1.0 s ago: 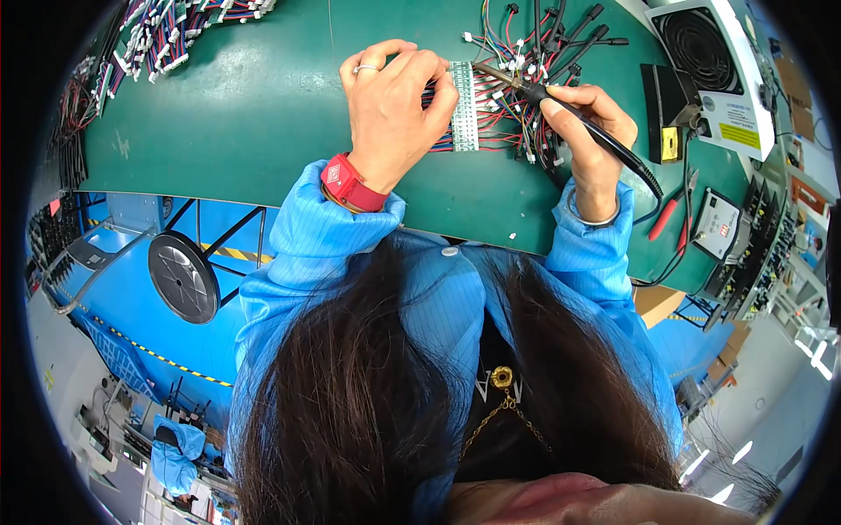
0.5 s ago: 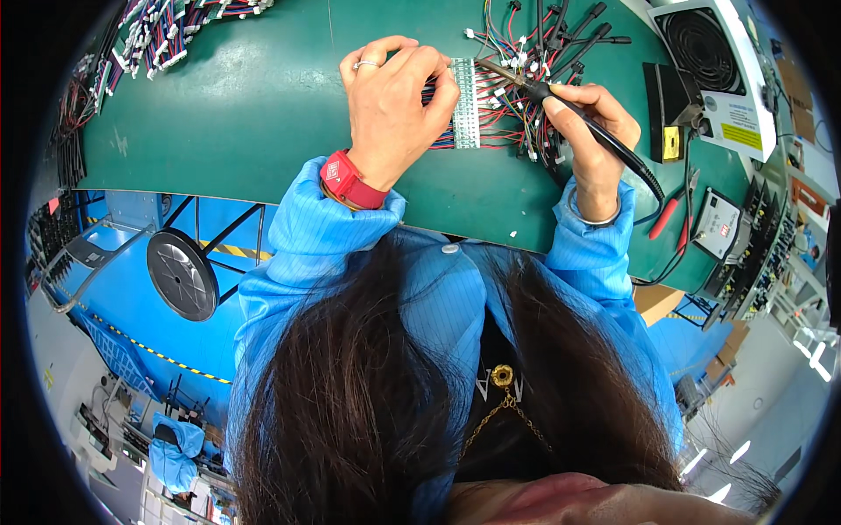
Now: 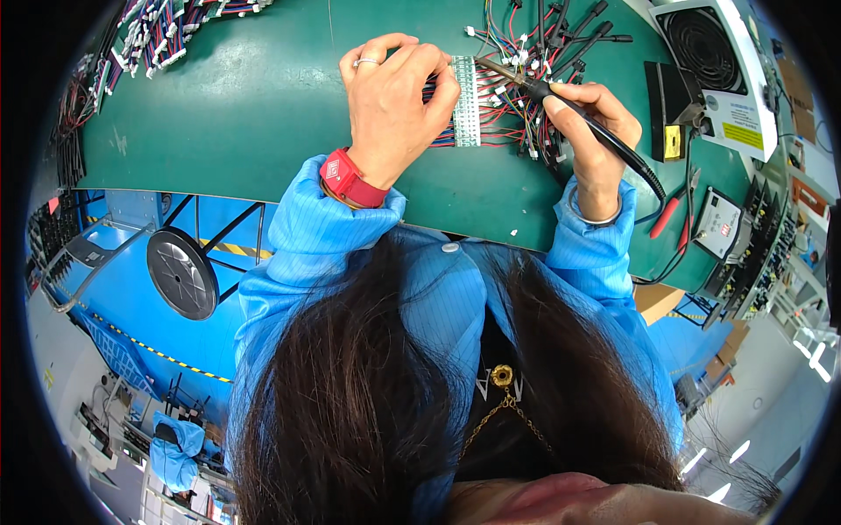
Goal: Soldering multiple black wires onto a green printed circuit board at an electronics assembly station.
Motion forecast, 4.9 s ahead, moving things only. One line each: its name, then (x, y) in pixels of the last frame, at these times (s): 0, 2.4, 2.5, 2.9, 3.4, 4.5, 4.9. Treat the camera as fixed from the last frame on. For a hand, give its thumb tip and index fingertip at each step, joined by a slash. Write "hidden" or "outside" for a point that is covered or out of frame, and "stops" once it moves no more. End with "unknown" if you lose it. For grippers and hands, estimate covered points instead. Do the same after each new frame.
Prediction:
black soldering iron: (555, 98) (556, 98) (555, 99) (555, 99) (554, 100) (543, 124) (557, 105)
thin solder wire: (330, 29) (335, 33) (335, 35) (341, 40) (341, 40) (348, 30) (347, 33)
right hand: (550, 107)/(552, 89) (552, 105)/(551, 88) (552, 105)/(551, 88) (552, 106)/(552, 88) (550, 107)/(551, 89) (536, 126)/(542, 115) (555, 113)/(552, 96)

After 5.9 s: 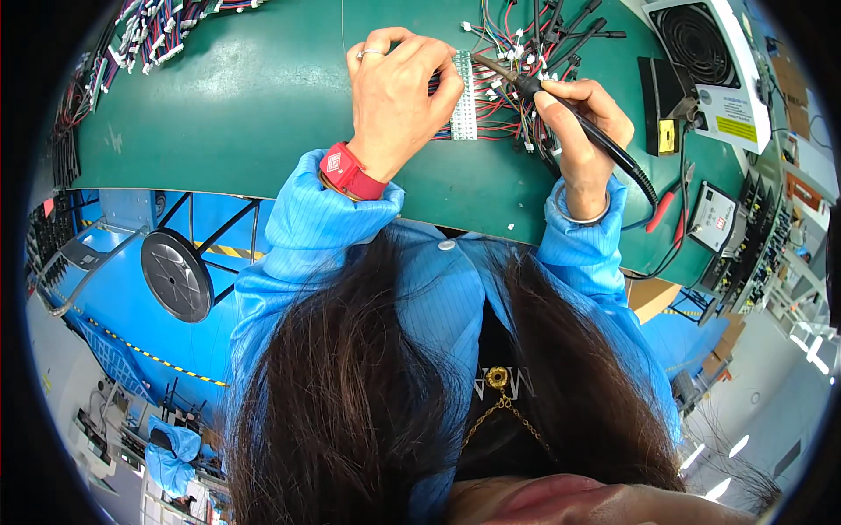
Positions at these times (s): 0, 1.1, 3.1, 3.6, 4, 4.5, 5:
black soldering iron: (547, 98) (541, 104) (541, 109) (541, 108) (569, 114) (550, 139) (557, 143)
thin solder wire: (343, 29) (353, 27) (357, 20) (359, 20) (347, 18) (408, 53) (338, 29)
left hand: (446, 68)/(449, 68) (449, 67)/(454, 64) (453, 68)/(453, 65) (451, 65)/(455, 61) (449, 63)/(449, 58) (501, 162)/(504, 153) (417, 88)/(419, 86)
right hand: (543, 103)/(542, 85) (536, 110)/(536, 95) (533, 111)/(535, 98) (532, 111)/(536, 98) (563, 119)/(565, 102) (521, 151)/(522, 142) (549, 141)/(547, 138)

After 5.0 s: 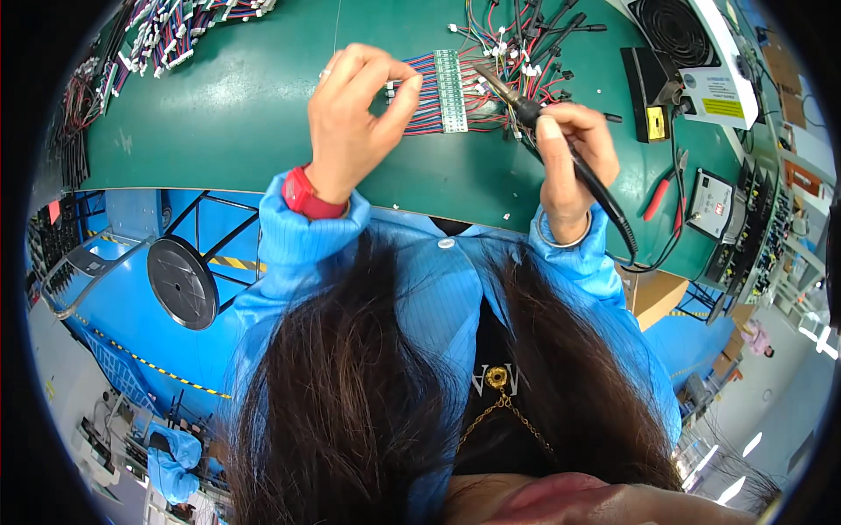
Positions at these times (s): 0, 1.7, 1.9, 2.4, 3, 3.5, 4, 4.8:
black soldering iron: (541, 126) (522, 105) (520, 105) (521, 106) (520, 107) (573, 114) (654, 183) (635, 158)
thin solder wire: (336, 33) (348, 32) (348, 32) (345, 33) (348, 34) (354, 18) (340, 14) (341, 60)
left hand: (409, 84)/(411, 82) (431, 66)/(433, 64) (433, 68)/(434, 65) (435, 65)/(434, 64) (433, 67)/(434, 65) (422, 69)/(422, 68) (373, 59)/(375, 40) (536, 151)/(539, 92)
right hand: (534, 125)/(532, 122) (514, 101)/(514, 96) (512, 102)/(513, 97) (513, 102)/(514, 96) (510, 105)/(513, 101) (572, 116)/(572, 106) (651, 175)/(659, 169) (640, 159)/(643, 143)

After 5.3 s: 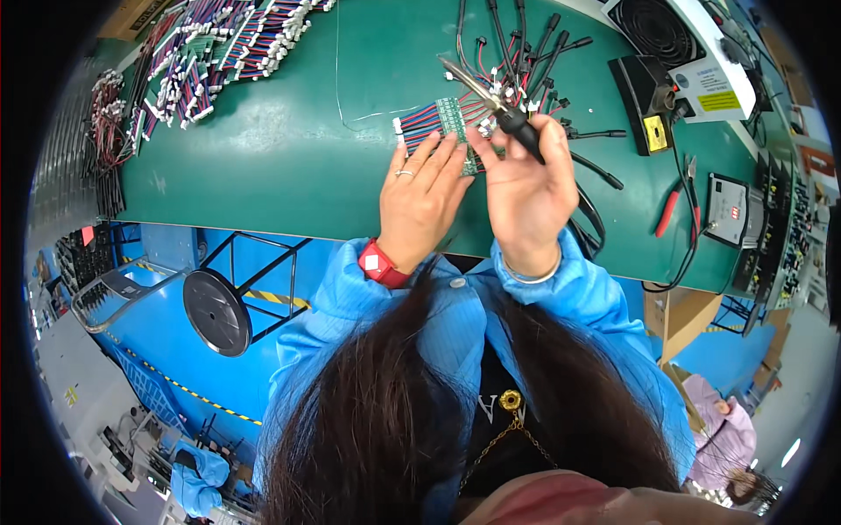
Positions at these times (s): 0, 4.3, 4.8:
black soldering iron: (526, 134) (510, 149) (531, 148)
right hand: (549, 131)/(534, 114) (504, 148)/(500, 139) (526, 150)/(524, 138)

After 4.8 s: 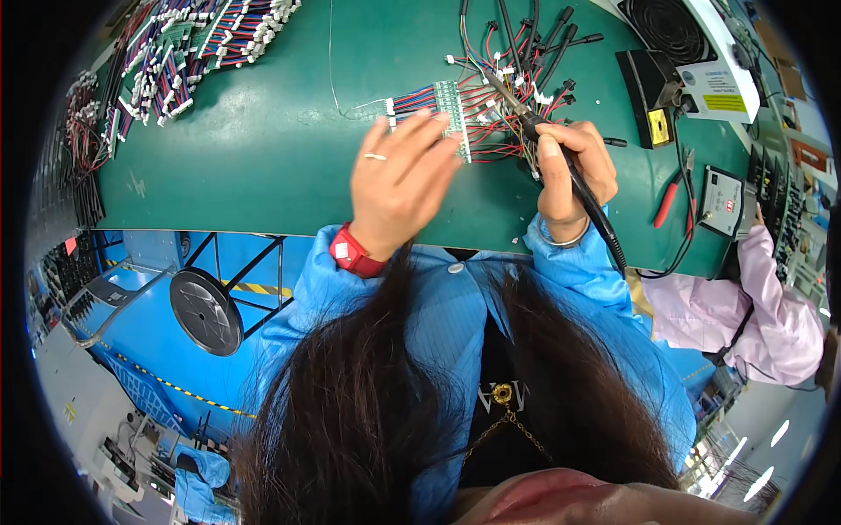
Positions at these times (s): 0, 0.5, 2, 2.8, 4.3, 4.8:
black soldering iron: (545, 142) (574, 138) (560, 150) (526, 148) hidden (528, 149)
thin solder wire: (336, 105) hidden (389, 40) (360, 61) stops
left hand: (441, 153)/(443, 125) (417, 143)/(429, 133) (417, 117)/(416, 113) (430, 109)/(429, 109) (431, 112)/(434, 110) (432, 115)/(429, 116)
right hand: (541, 144)/(538, 131) (553, 160)/(552, 140) (560, 143)/(554, 137) (520, 145)/(524, 147) unknown

